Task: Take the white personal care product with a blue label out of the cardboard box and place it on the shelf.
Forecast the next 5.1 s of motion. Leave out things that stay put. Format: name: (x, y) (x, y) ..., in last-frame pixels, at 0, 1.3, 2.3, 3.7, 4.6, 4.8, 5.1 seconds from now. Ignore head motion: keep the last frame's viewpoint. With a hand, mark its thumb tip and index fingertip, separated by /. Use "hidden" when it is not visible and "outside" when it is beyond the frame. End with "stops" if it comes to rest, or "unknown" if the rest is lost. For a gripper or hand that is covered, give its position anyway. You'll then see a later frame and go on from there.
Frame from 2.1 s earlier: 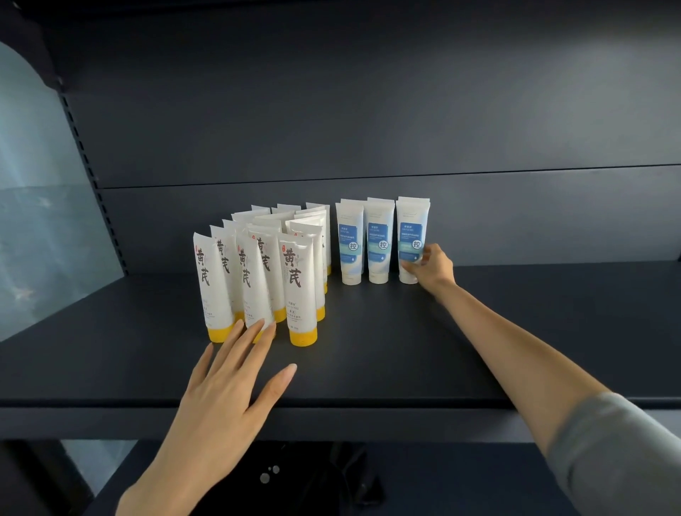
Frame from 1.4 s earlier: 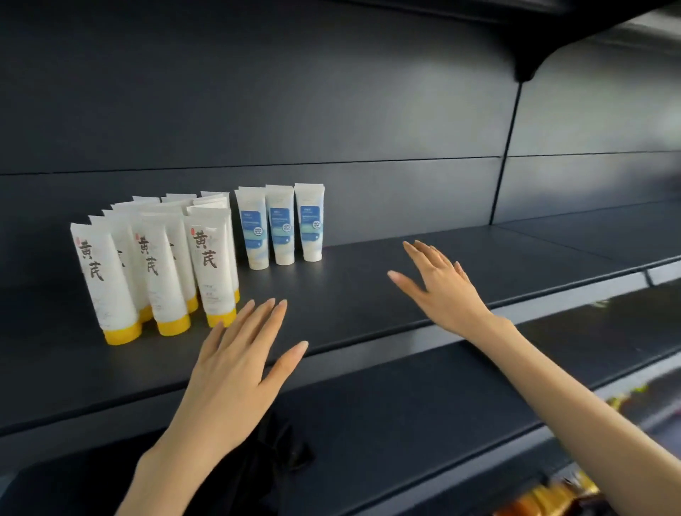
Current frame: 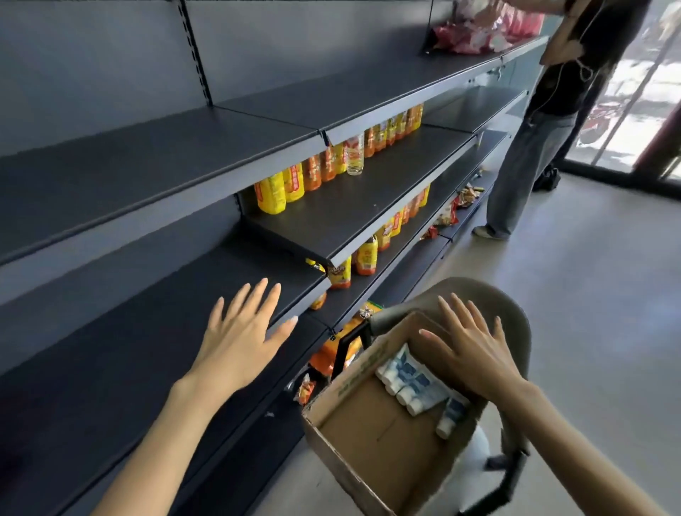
white tube with blue label: (452, 415) (452, 415) (436, 414) (374, 347) (373, 348) (373, 355) (358, 367)
left hand: (290, 316)/(275, 274) (379, 353)/(376, 335) (396, 353)/(394, 338) (380, 349)/(378, 341) (380, 346)/(377, 342) (379, 352)/(377, 349) (364, 365)/(362, 361)
right hand: (422, 330)/(438, 292) (422, 394)/(442, 401) (425, 405)/(432, 409) (380, 365)/(383, 361) (423, 408)/(444, 392) (425, 410)/(443, 396) (419, 406)/(439, 402)

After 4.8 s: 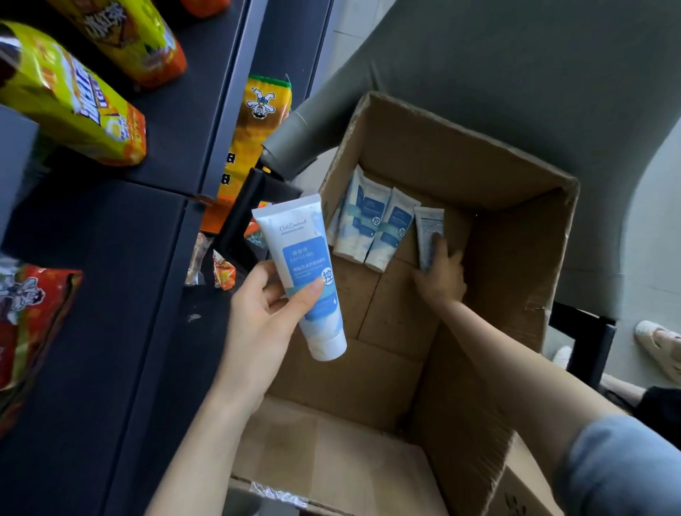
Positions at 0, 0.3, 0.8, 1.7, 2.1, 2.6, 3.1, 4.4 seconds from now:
white tube with blue label: (306, 277) (278, 338) outside hidden hidden hidden hidden hidden
white tube with blue label: (429, 235) (422, 258) (352, 381) hidden hidden hidden hidden hidden
left hand: (321, 283)/(310, 263) (294, 342)/(283, 317) outside unknown
right hand: (414, 267)/(437, 232) (407, 273)/(434, 248) (342, 423)/(337, 337) unknown

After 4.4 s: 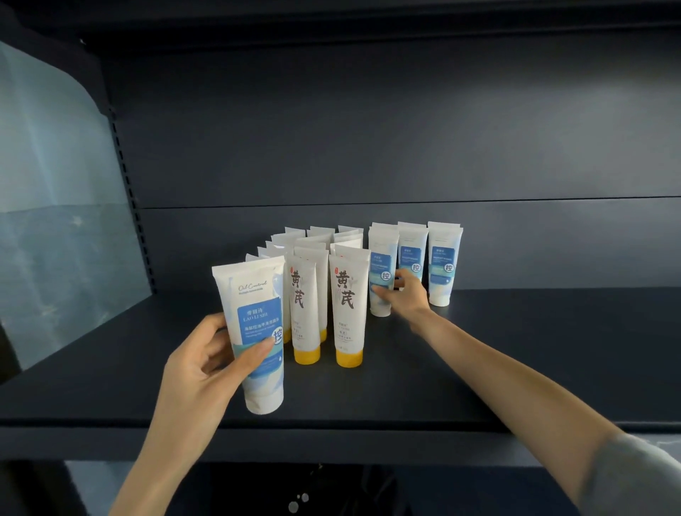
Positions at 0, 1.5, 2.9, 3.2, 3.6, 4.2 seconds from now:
white tube with blue label: (257, 333) (424, 262) (415, 271) stops
left hand: (268, 352)/(258, 320) (383, 347)/(368, 284) (305, 426)/(294, 342) (322, 435)/(313, 351) (385, 467)/(365, 371) outside
right hand: (373, 286)/(386, 275) (406, 303)/(413, 281) (423, 302)/(435, 281) (476, 363)/(491, 314) (677, 509)/outside outside

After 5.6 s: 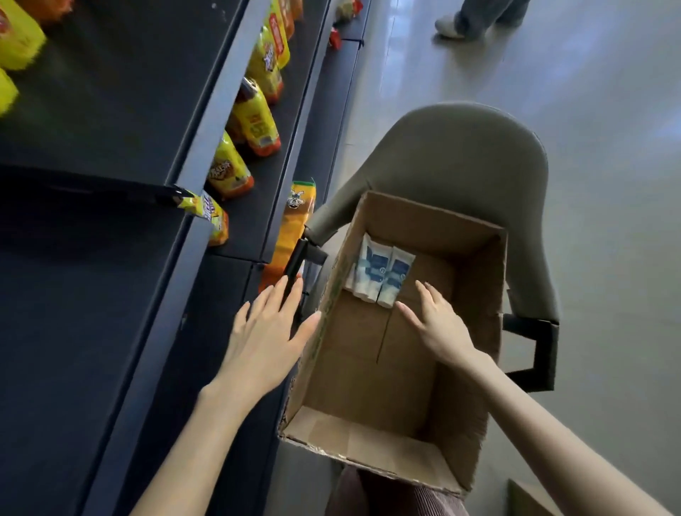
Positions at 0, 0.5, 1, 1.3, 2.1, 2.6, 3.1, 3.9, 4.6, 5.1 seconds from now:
white tube with blue label: (396, 277) (395, 276) (387, 274) (372, 282) (335, 279) (318, 284) (317, 274) (303, 314) outside hidden
white tube with blue label: (364, 266) (364, 266) (364, 266) (364, 266) (364, 266) (362, 264) (358, 263) (368, 282) (254, 465) hidden
left hand: (315, 310)/(298, 269) (339, 295)/(325, 257) (352, 284)/(338, 252) (378, 279)/(356, 245) (344, 276)/(343, 262) (327, 279)/(325, 268) (324, 271)/(321, 260) (311, 314)/(308, 296) outside unknown
right hand: (398, 303)/(418, 278) (385, 278)/(395, 283) (376, 284)/(382, 283) (358, 312)/(361, 286) (368, 302)/(369, 293) (360, 270)/(373, 264) (356, 270)/(365, 267) (355, 301)/(367, 278) (271, 443)/(271, 382) unknown

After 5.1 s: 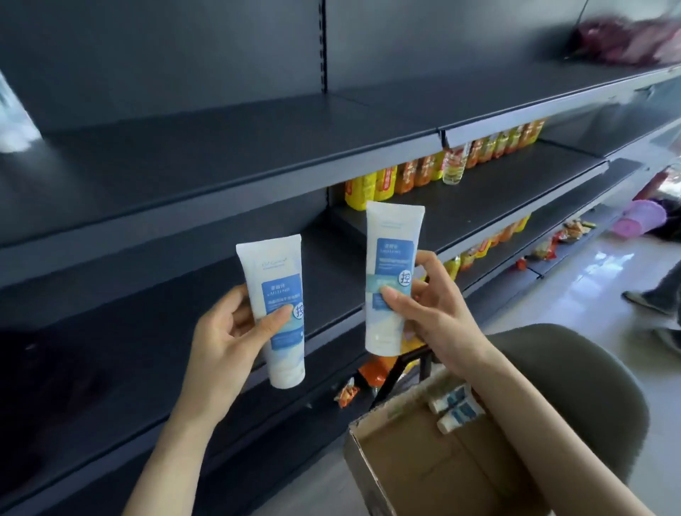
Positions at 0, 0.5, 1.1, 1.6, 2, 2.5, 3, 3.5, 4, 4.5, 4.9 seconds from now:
white tube with blue label: (279, 311) outside hidden hidden outside outside outside outside outside outside outside
white tube with blue label: (389, 279) (226, 267) outside outside outside outside stops
left hand: (289, 314)/(287, 293) outside unknown
right hand: (386, 291)/(390, 264) (224, 296)/(222, 241) outside outside outside outside outside/(1, 70) outside outside outside outside

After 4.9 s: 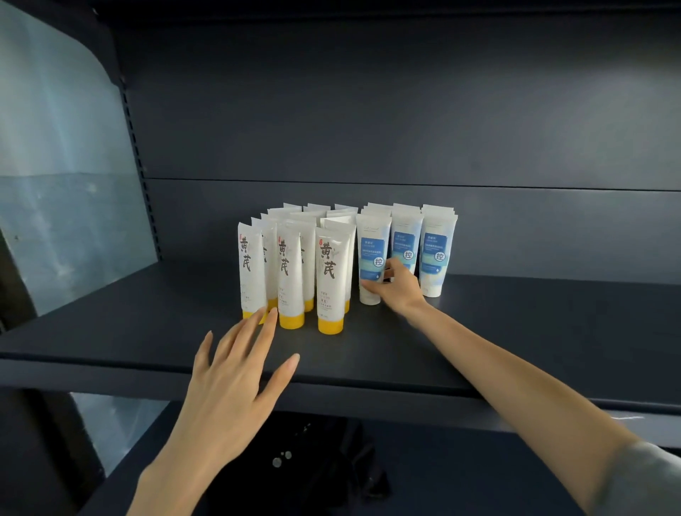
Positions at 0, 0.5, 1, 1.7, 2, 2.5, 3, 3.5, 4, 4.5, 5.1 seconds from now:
left hand: (293, 357)/(273, 305) (279, 373)/(271, 316) (336, 407)/(331, 334) outside/(564, 450) outside outside outside outside outside outside outside
right hand: (362, 280)/(376, 266) (383, 282)/(404, 256) (543, 411)/(563, 350) outside outside unknown

